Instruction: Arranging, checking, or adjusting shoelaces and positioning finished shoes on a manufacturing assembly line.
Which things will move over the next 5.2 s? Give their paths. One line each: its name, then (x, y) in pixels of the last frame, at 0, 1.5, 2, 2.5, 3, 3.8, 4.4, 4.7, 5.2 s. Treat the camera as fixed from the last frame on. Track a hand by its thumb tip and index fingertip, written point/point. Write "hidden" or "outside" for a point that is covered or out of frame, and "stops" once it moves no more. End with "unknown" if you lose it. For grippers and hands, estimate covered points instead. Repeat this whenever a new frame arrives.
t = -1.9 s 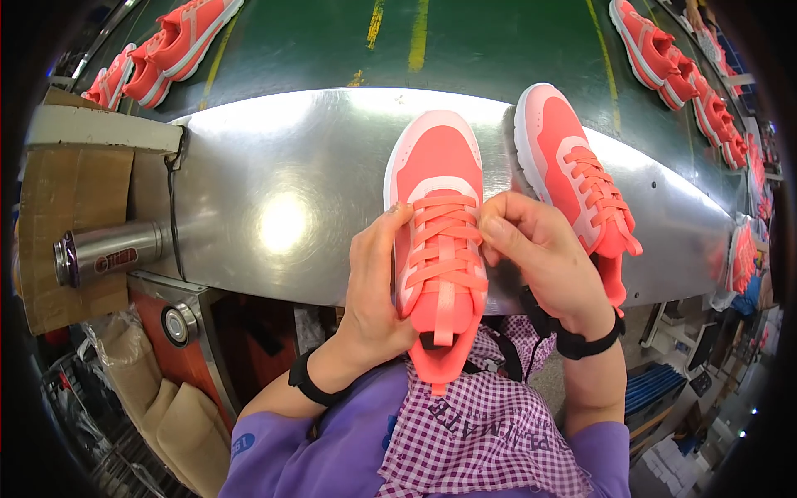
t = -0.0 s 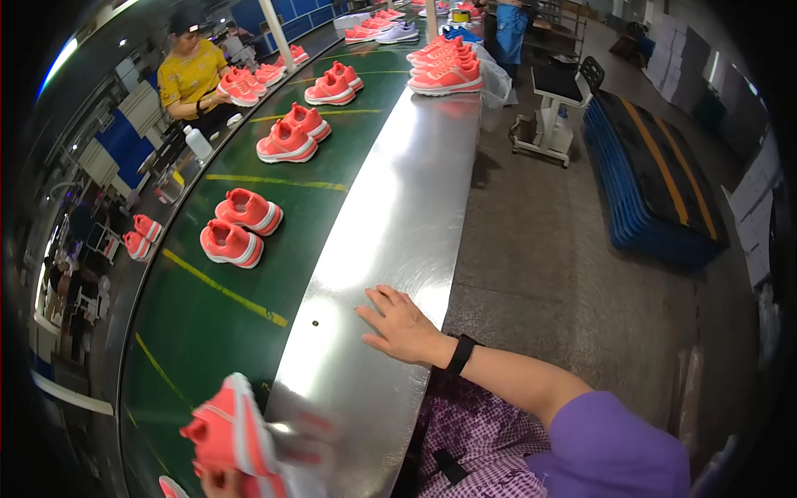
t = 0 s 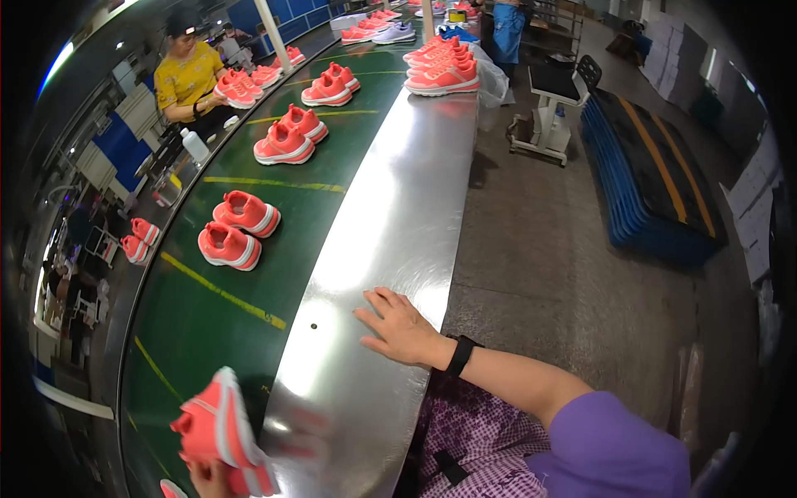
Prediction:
coral pink sneaker: (234, 466) (174, 391) stops
coral pink sneaker: (219, 417) (177, 366) stops
coral pink sneaker: hidden outside outside outside outside outside outside outside (186, 486)
left hand: (236, 460)/(226, 451) (260, 491)/outside (267, 490)/(274, 495) (263, 492)/(270, 496) (270, 491)/(276, 493) (266, 461)/(276, 459) (266, 464)/(272, 461) (219, 493)/(201, 495) outside
right hand: (366, 341)/(361, 310) (366, 342)/(363, 316) (369, 342)/(366, 317) (370, 342)/(366, 318) (371, 340)/(367, 317) (398, 273)/(390, 255) (390, 272)/(383, 251) (392, 281)/(384, 263) (391, 293)/(381, 274)

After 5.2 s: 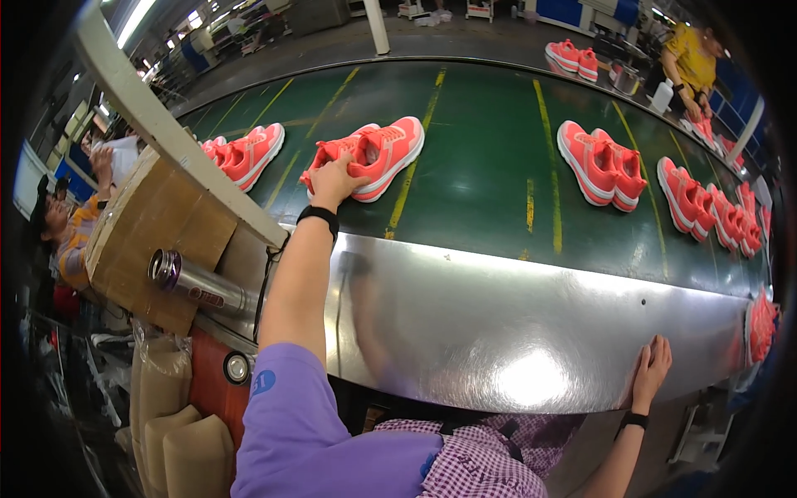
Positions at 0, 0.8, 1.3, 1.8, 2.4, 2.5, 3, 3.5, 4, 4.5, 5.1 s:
coral pink sneaker: (336, 156) (464, 306) (460, 308) (507, 306) (507, 306) (507, 306) (482, 341) (482, 344) (480, 344) (483, 341) (491, 345)
coral pink sneaker: (386, 156) (514, 282) (533, 306) (567, 332) stops
left hand: (368, 185)/(352, 159) (478, 379)/(491, 329) (467, 391)/(480, 374) (539, 390)/(559, 368) (558, 393)/(566, 374) (519, 402)/(527, 378) (470, 413)/(474, 396) (470, 339)/(468, 329) (468, 338)/(460, 342) (477, 395)/(468, 342) (480, 403)/(468, 324)
right hand: (648, 351)/(659, 338) (543, 363)/(566, 326) (511, 373)/(538, 362) (522, 403)/(555, 389) (521, 403)/(553, 393) (531, 402)/(563, 394) (491, 399)/(521, 356) (497, 382)/(514, 337) (496, 386)/(511, 339) (497, 384)/(514, 340) (490, 391)/(512, 350)

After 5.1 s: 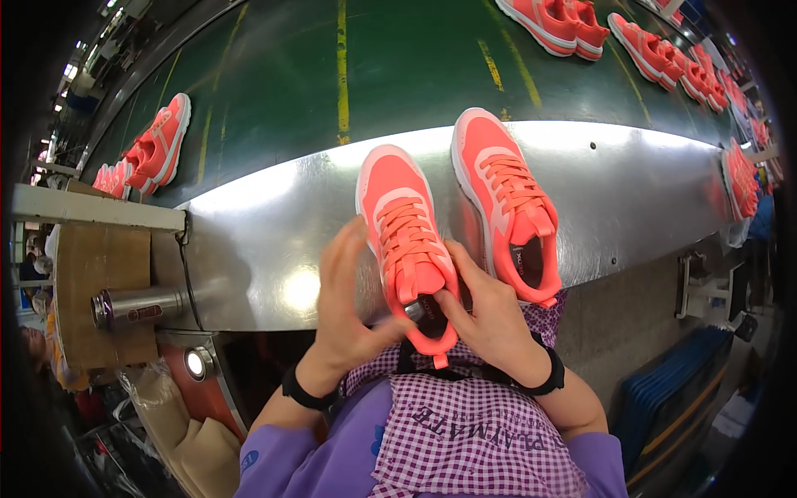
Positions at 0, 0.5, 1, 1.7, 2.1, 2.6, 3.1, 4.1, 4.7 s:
coral pink sneaker: (407, 245) (390, 263) (388, 261) (413, 228) (435, 210) (471, 109) (424, 7) (452, 12) (452, 12)
coral pink sneaker: (508, 203) (508, 203) (508, 203) (508, 203) (508, 203) (527, 152) (496, 10) stops
left hand: (424, 320)/(371, 228) (407, 306)/(362, 243) (405, 306)/(364, 243) (416, 263)/(385, 204) (412, 286)/(387, 219) (452, 211)/(447, 168) (407, 42)/(412, 11) (331, 131)/(338, 125) (349, 132)/(352, 127)
right hand: (437, 298)/(447, 240) (424, 246)/(422, 230) (417, 238)/(422, 247) (580, 247)/(585, 218) (587, 223)/(596, 204) (615, 188)/(628, 180) (616, 189)/(629, 180) (614, 187)/(628, 179) (627, 201)/(635, 191)

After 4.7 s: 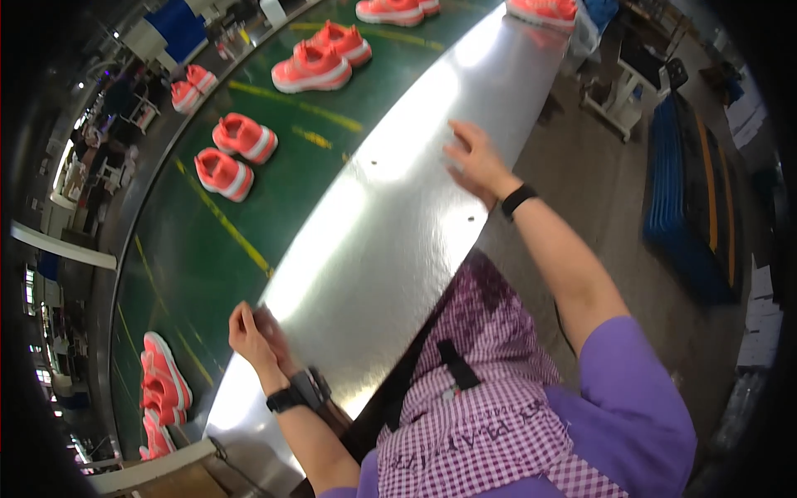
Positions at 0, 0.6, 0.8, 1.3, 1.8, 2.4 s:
left hand: (244, 309)/(244, 303) (245, 314)/(243, 309) (248, 316)/(247, 310) (248, 316)/(244, 310) (365, 351)/(386, 349) (311, 471)/(348, 468)
right hand: (450, 147)/(453, 131) (513, 298)/(501, 309) (514, 312)/(508, 320) (540, 267)/(526, 258) (400, 374)/(378, 345) (418, 385)/(395, 356)

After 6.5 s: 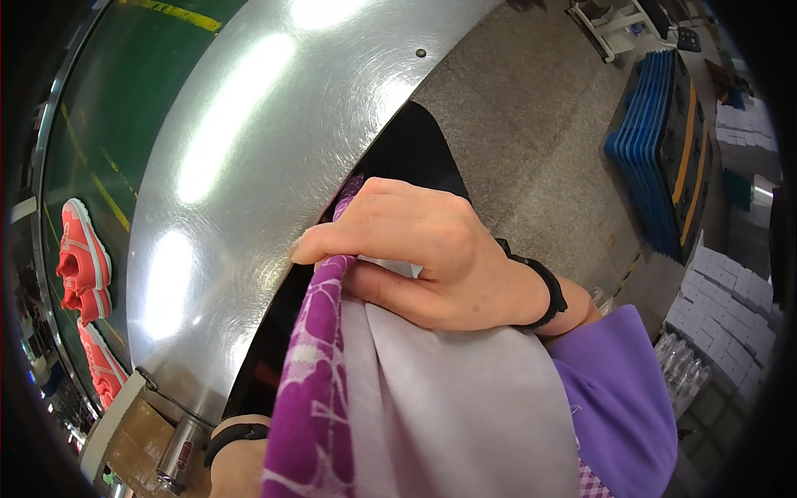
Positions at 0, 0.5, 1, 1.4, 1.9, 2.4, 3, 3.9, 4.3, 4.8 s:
coral pink sneaker: (83, 293) (83, 293) (83, 293) (83, 293) (83, 293) (83, 293) (83, 293) (83, 293) (83, 293) (73, 274)

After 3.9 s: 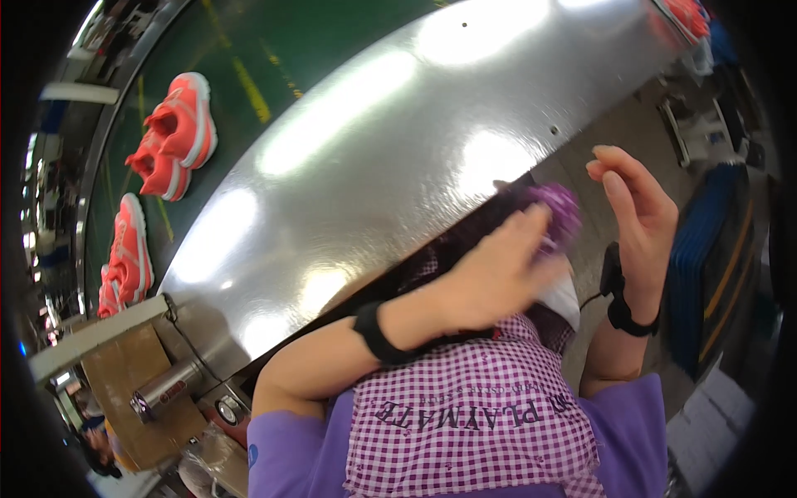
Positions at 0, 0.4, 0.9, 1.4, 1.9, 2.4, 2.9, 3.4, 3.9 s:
coral pink sneaker: (159, 166) (159, 166) (159, 150) (194, 189) (223, 254) (222, 271) stops
coral pink sneaker: (186, 120) (186, 120) (195, 120) (209, 139) (267, 211) (323, 246) (320, 254) (313, 252) (316, 260)
left hand: (557, 273)/(542, 213) (434, 268)/(437, 231) (210, 158)/(183, 134) (223, 159)/(201, 154) (323, 309)/(272, 267) (352, 300)/(302, 264) (356, 279)/(301, 231) (356, 282)/(300, 234) (336, 330)/(305, 287)
right hand: (609, 177)/(600, 150) (541, 179)/(533, 160) (440, 220)/(423, 198) (464, 209)/(462, 193) (321, 306)/(306, 250) (393, 346)/(382, 306) (353, 267)/(360, 247) (349, 273)/(361, 273) (363, 290)/(358, 225)

